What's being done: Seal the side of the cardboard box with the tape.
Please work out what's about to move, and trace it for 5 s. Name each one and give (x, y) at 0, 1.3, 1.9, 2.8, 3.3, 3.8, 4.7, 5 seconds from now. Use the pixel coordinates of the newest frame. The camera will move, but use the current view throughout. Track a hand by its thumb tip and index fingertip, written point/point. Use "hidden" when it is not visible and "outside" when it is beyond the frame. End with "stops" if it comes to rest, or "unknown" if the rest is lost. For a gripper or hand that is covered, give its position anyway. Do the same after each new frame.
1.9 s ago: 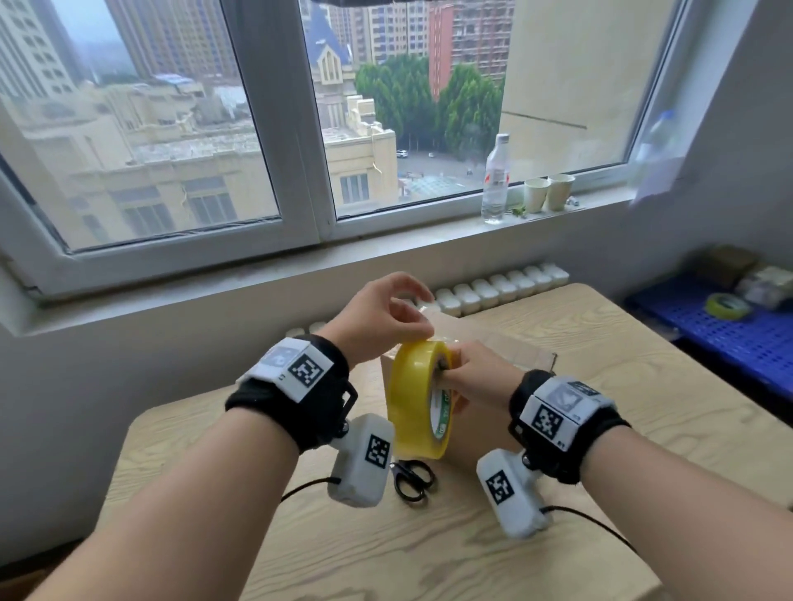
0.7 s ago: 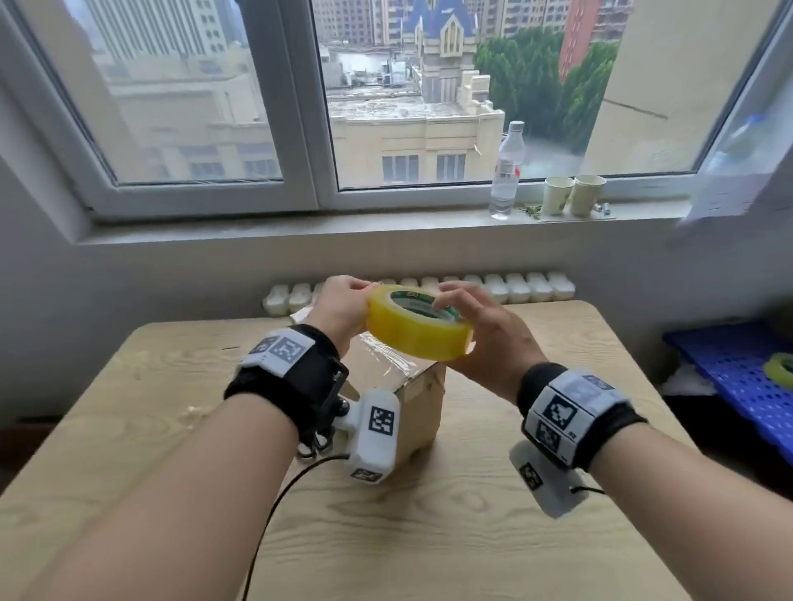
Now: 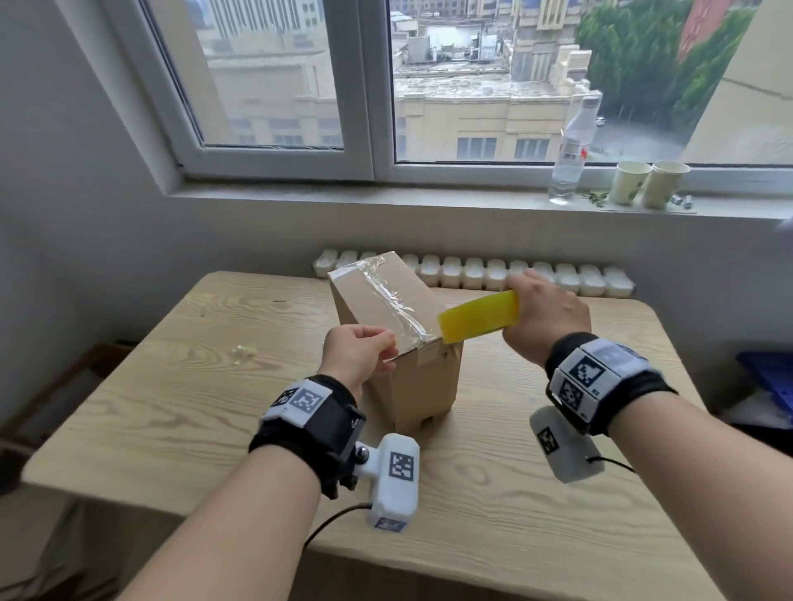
yellow tape roll: (481, 316) (468, 303) (476, 300) (462, 307) (456, 303) (452, 301) stops
left hand: (387, 334)/(389, 335) (372, 346)/(379, 354) (377, 343)/(375, 346) (368, 348)/(369, 355) (365, 346)/(357, 343) (382, 350)/(378, 347) (412, 326)/(398, 329) (412, 323)/(397, 327)
right hand: (515, 317)/(504, 302) (503, 286)/(489, 273) (504, 281)/(493, 272) (483, 280)/(470, 271) (477, 275)/(466, 268) (471, 274)/(461, 266) (467, 269)/(456, 261) (475, 273)/(463, 268)

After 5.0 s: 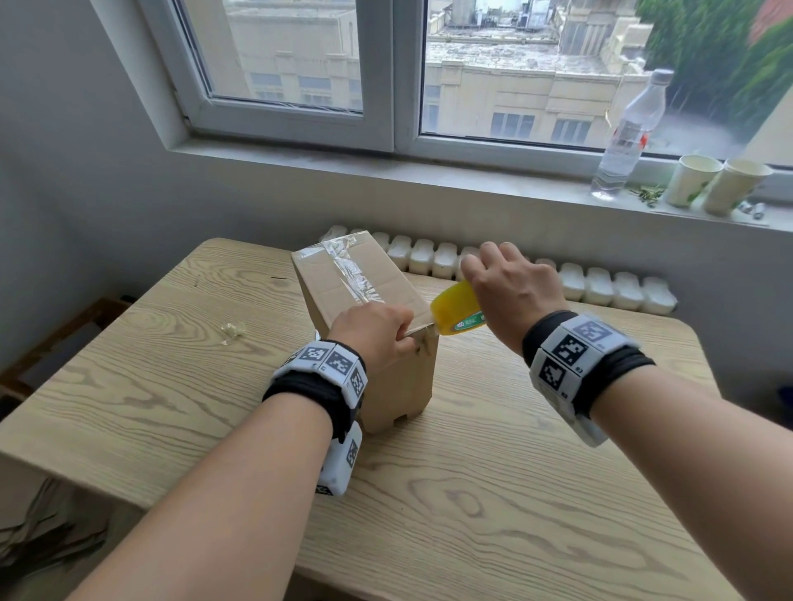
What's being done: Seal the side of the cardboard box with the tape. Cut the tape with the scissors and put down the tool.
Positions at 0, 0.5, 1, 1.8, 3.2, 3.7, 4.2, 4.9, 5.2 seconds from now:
yellow tape roll: (461, 307) (472, 305) (477, 311) (447, 313) (457, 304) stops
black-handled scissors: hidden hidden hidden hidden hidden hidden (334, 432) (465, 383) (469, 379)
left hand: (414, 331)/(396, 334) (412, 333)/(397, 335) (447, 326)/(431, 307) (421, 303)/(416, 304) (358, 305)/(368, 301) (348, 308)/(358, 300) (343, 309)/(378, 278) (429, 293)/(419, 296) (433, 291)/(448, 295)
right hand: (496, 282)/(482, 273) (504, 285)/(495, 280) (507, 296)/(498, 284) (448, 323)/(466, 297) (371, 379)/(375, 383) unknown

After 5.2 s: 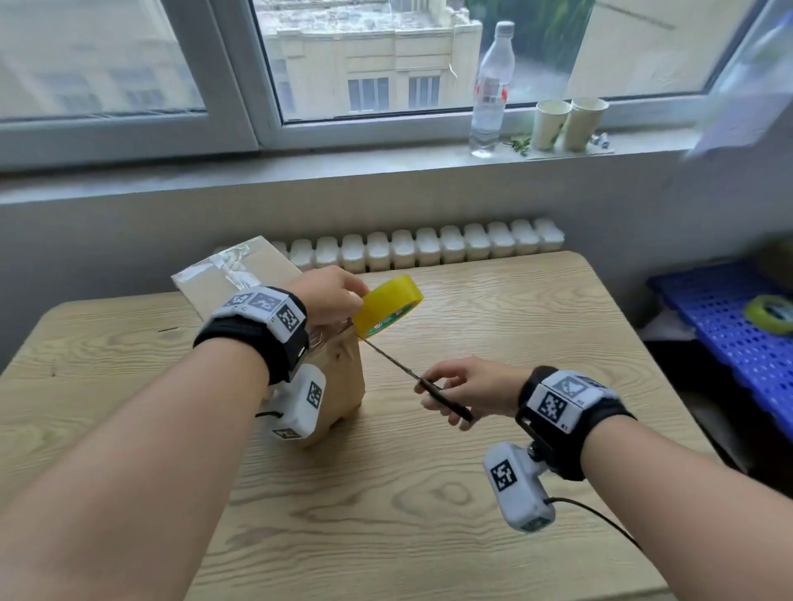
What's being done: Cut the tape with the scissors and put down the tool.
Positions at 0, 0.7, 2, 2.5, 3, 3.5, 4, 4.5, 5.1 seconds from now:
yellow tape roll: (387, 306) (383, 280) (371, 267) (345, 240) (141, 256) outside (60, 479) (77, 472) (77, 472)
black-handled scissors: (424, 383) (404, 362) (411, 353) (430, 334) (300, 311) (135, 406) (197, 440) (211, 461) (211, 461)
left hand: (358, 302)/(374, 301) (368, 287)/(372, 277) (358, 281)/(366, 274) (338, 258)/(346, 251) (167, 273)/(173, 257) (38, 444)/(38, 430) (86, 514)/(95, 492) (105, 431)/(119, 428) (194, 329)/(203, 296)
right hand: (420, 403)/(417, 394) (395, 372)/(392, 377) (407, 367)/(406, 374) (426, 365)/(424, 353) (297, 331)/(306, 309) (137, 402)/(132, 401) (202, 449)/(210, 447) (192, 437)/(191, 439) (289, 385)/(296, 325)

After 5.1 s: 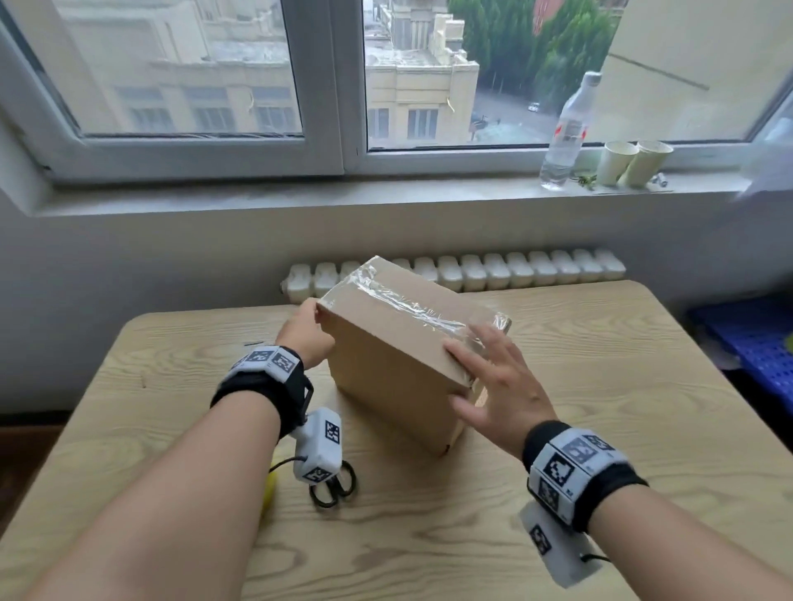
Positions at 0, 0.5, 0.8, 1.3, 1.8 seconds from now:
brown cardboard box: (409, 353) (438, 346) (447, 323) (439, 379) (461, 333)
left hand: (324, 344)/(327, 312) (355, 383)/(372, 357) (369, 326)/(361, 290) (360, 371)/(375, 335) (388, 324)/(398, 322)
right hand: (444, 401)/(445, 342) (481, 396)/(499, 355) (502, 309)/(515, 306) (507, 362)/(501, 349) (534, 305)/(525, 286)

